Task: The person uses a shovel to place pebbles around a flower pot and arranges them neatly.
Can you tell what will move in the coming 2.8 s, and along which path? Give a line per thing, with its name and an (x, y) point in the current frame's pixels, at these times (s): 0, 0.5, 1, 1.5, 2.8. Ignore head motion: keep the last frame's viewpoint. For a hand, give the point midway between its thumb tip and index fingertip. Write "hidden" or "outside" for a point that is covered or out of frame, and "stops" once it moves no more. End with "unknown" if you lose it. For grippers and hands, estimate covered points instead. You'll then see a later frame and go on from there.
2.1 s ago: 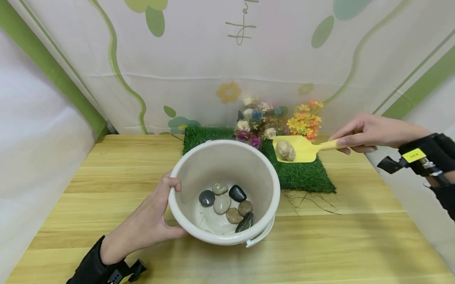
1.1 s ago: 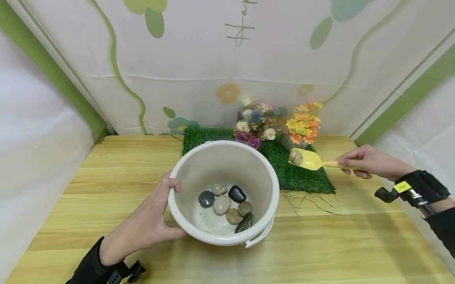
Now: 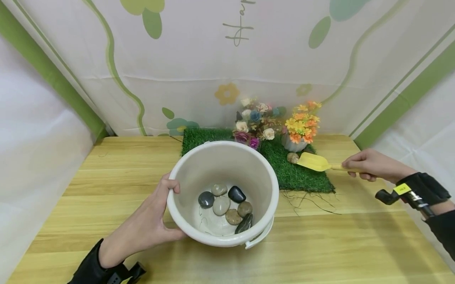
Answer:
yellow plastic shovel: (323, 165) (330, 164) (334, 152) (320, 144) (262, 146)
right hand: (351, 171) (359, 170) (363, 160) (350, 151) (290, 140)

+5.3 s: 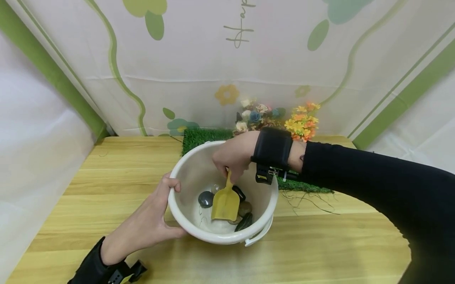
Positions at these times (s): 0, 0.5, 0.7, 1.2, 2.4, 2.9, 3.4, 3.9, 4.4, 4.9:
yellow plastic shovel: (227, 197) (224, 204) (224, 203) (226, 209) (224, 196) (229, 191) (229, 193) (229, 193) (229, 193) (229, 200)
right hand: (235, 179) (234, 182) (233, 183) (234, 189) (233, 171) (237, 172) (236, 178) (236, 181) (236, 174) (238, 176)

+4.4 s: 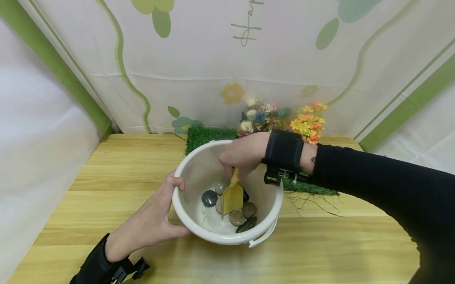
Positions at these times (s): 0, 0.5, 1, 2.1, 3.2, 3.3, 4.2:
yellow plastic shovel: (233, 193) (234, 200) (233, 205) (232, 212) (228, 210) (227, 210) (227, 204)
flat tan pebble: (237, 218) (237, 226) (235, 230) hidden (227, 233) (226, 231) (221, 227)
right hand: (241, 174) (243, 176) (242, 181) (241, 198) (239, 194) (239, 193) (241, 186)

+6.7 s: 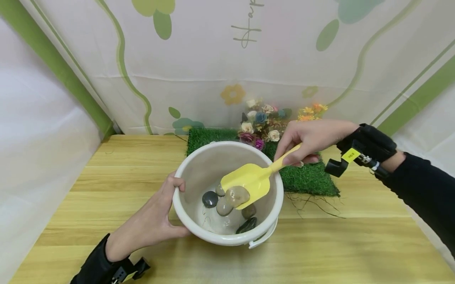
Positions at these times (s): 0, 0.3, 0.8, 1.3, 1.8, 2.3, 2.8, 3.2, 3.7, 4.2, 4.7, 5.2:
yellow plastic shovel: (259, 177) (273, 165) (309, 148) (320, 152) (315, 160) (313, 161) (313, 160) (318, 160) (324, 158) (323, 155) (298, 142) (268, 151)
flat tan pebble: (237, 196) (251, 177) (284, 152) (297, 155) (293, 159) (292, 161) (285, 159) stops
right hand: (285, 163) (304, 154) (340, 145) (351, 153) (342, 164) (335, 165) (333, 163) (341, 163) (351, 163) (351, 160) (327, 145) (295, 147)

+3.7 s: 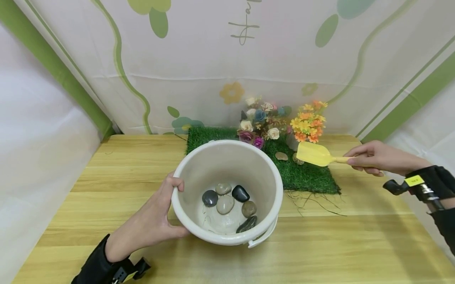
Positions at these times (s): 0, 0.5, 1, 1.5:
yellow plastic shovel: (325, 156) (324, 153) (297, 140) (267, 149)
right hand: (352, 161) (352, 158) (327, 143) (294, 145)

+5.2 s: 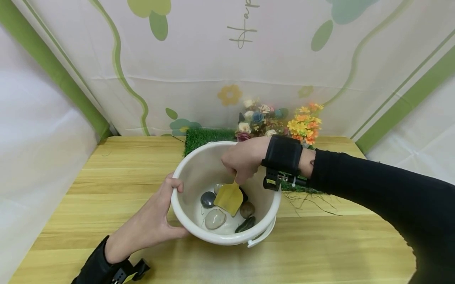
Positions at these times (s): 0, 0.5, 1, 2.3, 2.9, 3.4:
yellow plastic shovel: (230, 195) (228, 201) (227, 203) (223, 211) stops
pale gray oval pebble: (215, 219) (212, 224) (212, 224) (213, 228) (210, 227) (208, 225)
right hand: (242, 175) (241, 184) (241, 186) (237, 196) stops

